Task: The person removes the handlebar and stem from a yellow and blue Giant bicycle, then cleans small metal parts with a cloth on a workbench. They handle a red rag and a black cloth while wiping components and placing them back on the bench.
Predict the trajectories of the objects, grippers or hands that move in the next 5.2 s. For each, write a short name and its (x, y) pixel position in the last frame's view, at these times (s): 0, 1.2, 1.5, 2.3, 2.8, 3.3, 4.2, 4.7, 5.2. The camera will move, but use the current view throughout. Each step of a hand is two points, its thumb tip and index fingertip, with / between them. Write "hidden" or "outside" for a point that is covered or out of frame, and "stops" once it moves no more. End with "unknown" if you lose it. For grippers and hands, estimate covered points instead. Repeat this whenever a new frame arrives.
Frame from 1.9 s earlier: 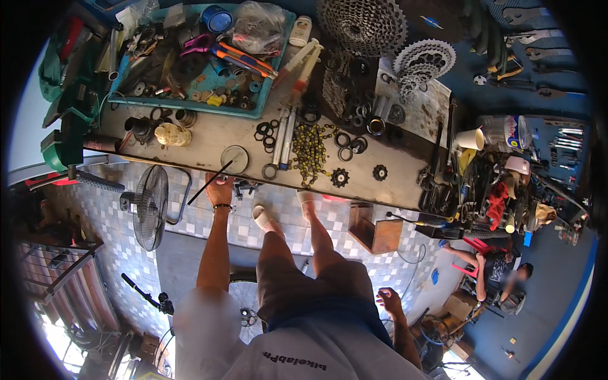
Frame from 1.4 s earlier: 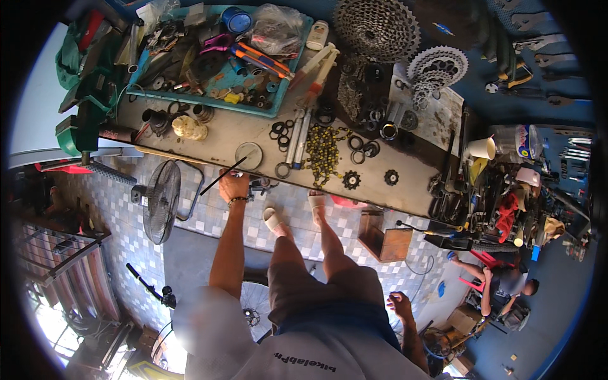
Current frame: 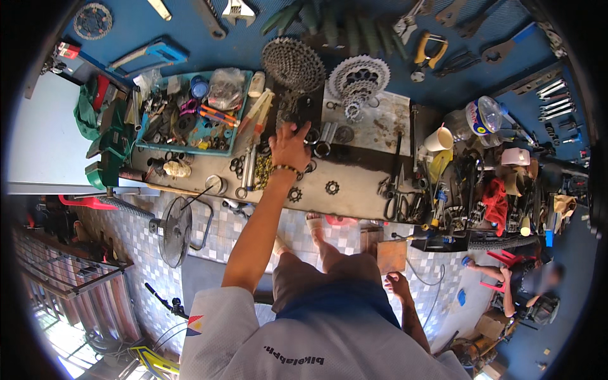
red rag: (495, 202) (495, 202) (495, 202) (521, 220) (491, 292) (487, 282) (468, 307) (473, 291) (483, 283)
left hand: (303, 149)/(305, 124) (265, 288)/(268, 282) (264, 292)/(267, 287) (383, 290)/(384, 281) (505, 308)/(501, 298) (477, 309)/(480, 296) (453, 312)/(460, 293) (466, 302)/(463, 287) (459, 289)/(457, 275)
right hand: (387, 276)/(387, 276) (372, 276)/(375, 270) (430, 253)/(429, 253) (525, 217)/(531, 214) (499, 289)/(501, 274) (500, 281)/(496, 268) (478, 288)/(467, 282) (478, 274)/(462, 272) (482, 277)/(472, 264)

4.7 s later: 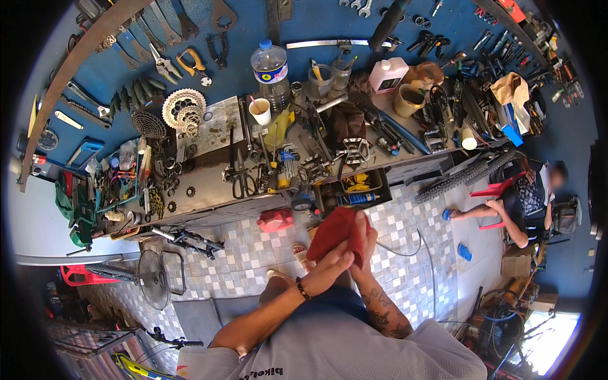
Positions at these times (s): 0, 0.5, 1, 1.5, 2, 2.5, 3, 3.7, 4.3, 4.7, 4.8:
red rag: (337, 236) (353, 224) (343, 240) (303, 235) (325, 224) (338, 224) (385, 185) (390, 142) stops
dark brown cloth: (359, 83) (359, 83) (359, 83) (359, 83) (359, 83) (359, 83) (359, 83) (363, 88) (380, 74) (414, 83) (408, 93)
left hand: (350, 254)/(358, 238) (341, 241)/(338, 226) (347, 262)/(341, 236) (303, 247)/(317, 236) (320, 260)/(314, 242) (317, 255)/(315, 244) (302, 254)/(304, 253) (249, 313)/(253, 314) (251, 295)/(255, 296) (269, 267)/(269, 264) (285, 257)/(284, 251)
right hand: (360, 214)/(344, 221) (380, 217)/(359, 207) (351, 228)/(335, 218) (307, 218)/(304, 223) (336, 204)/(318, 202) (339, 212)/(329, 199) (386, 147)/(398, 143) (362, 88)/(369, 86) (411, 59)/(410, 58) (439, 52)/(435, 48) (430, 69)/(425, 63)

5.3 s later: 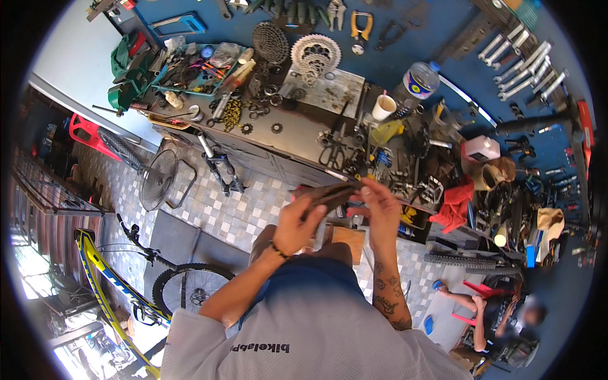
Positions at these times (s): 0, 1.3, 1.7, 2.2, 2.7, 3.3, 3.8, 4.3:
dark brown cloth: (329, 198) (198, 153) (217, 145) (193, 158) (163, 217) (137, 224) (132, 231) (137, 206)
large metal bearing ring: hidden (277, 96) (240, 111) (192, 149) (139, 213) hidden hidden hidden
left hand: (325, 207)/(324, 197) (197, 166)/(212, 159) (218, 154)/(234, 146) (177, 167)/(184, 155) (150, 231)/(140, 223) (142, 241)/(134, 239) (137, 243)/(133, 236) (138, 220)/(139, 221)
right hand: (363, 189)/(361, 181) (279, 102)/(278, 89) (241, 121)/(241, 102) (242, 170)/(229, 156) (194, 184)/(188, 201) (149, 211)/(143, 207) (145, 221)/(135, 221) (159, 198)/(155, 203)

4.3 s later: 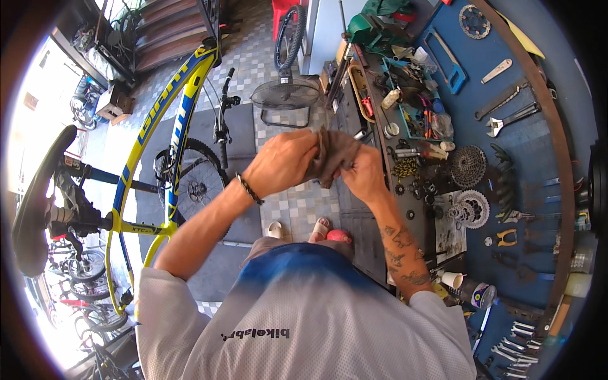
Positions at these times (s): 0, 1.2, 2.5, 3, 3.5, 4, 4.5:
dark brown cloth: (333, 155) (348, 161) (323, 178) (313, 180) (331, 196) (350, 210) (375, 213)
left hand: (308, 152)/(306, 152) (324, 160)/(323, 159) (306, 171)/(310, 162) (301, 178)/(305, 170) (318, 193)/(322, 186) (345, 201)/(347, 200) (362, 198)/(367, 200)
right hand: (338, 165)/(332, 163) (347, 167)/(348, 161) (333, 190)/(332, 182) (320, 185)/(322, 176) (330, 201)/(331, 195) (355, 215)/(357, 210) (381, 218)/(380, 215)

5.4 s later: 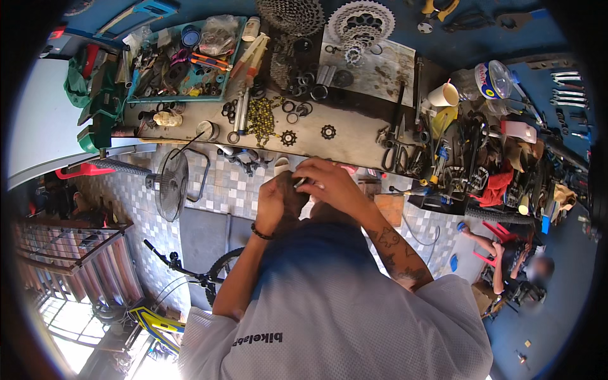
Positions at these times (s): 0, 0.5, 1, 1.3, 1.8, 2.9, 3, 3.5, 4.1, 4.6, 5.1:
dark brown cloth: (292, 195) (268, 193) (246, 186) (254, 187) (259, 184) (264, 181) (265, 176) (264, 176) (271, 175) (295, 159) (306, 162)
large metal bearing ring: (299, 182) (310, 142) (306, 137) stops
small metal bearing ring: hidden hidden hidden hidden (307, 82) (285, 117) (283, 113) (285, 130) (259, 146) (274, 142) (282, 144)
left hand: (283, 184)/(294, 179) (248, 198)/(255, 186) (221, 184)/(242, 171) (226, 190)/(246, 176) (237, 186)/(265, 169) (239, 170)/(266, 159) (243, 165)/(265, 156) (247, 167)/(263, 158) (247, 167)/(249, 149) (263, 162)/(266, 152) (270, 167)/(275, 160)
right hand: (303, 185)/(300, 172) (312, 151)/(317, 144) (295, 128)/(296, 121) (317, 95)/(321, 84) (309, 91)/(309, 76) (291, 120)/(289, 110) (289, 120)/(286, 108) (286, 134)/(289, 122) (309, 193)/(311, 174) (306, 169)/(301, 163) (305, 172)/(303, 157)

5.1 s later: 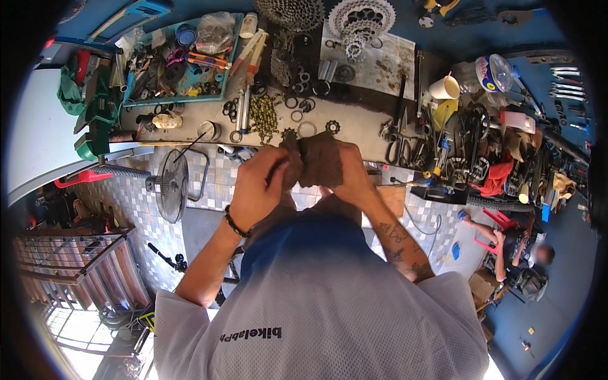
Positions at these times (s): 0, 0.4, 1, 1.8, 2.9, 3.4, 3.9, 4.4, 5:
dark brown cloth: (313, 160) (311, 165) (308, 147) (314, 153) (319, 163) (316, 163) (316, 166) (322, 164) (337, 165)
small metal bearing ring: (287, 142) (292, 144) (299, 146) (306, 150) (304, 154) hidden hidden hidden hidden
left hand: (277, 167)/(282, 159) (286, 173)/(293, 165) (285, 170)/(292, 162) (293, 169)/(298, 158) (282, 163)/(291, 151) (299, 170)/(303, 167) (308, 176)/(309, 174) (314, 174)/(316, 169) (319, 167)/(323, 163)
right hand: (313, 169)/(310, 155) (320, 174)/(317, 163) (314, 167)/(309, 159) (319, 167)/(313, 162) (338, 167)/(339, 162) (333, 177)/(328, 172) (336, 176)/(328, 169) (342, 173)/(337, 166) (347, 174)/(343, 168)

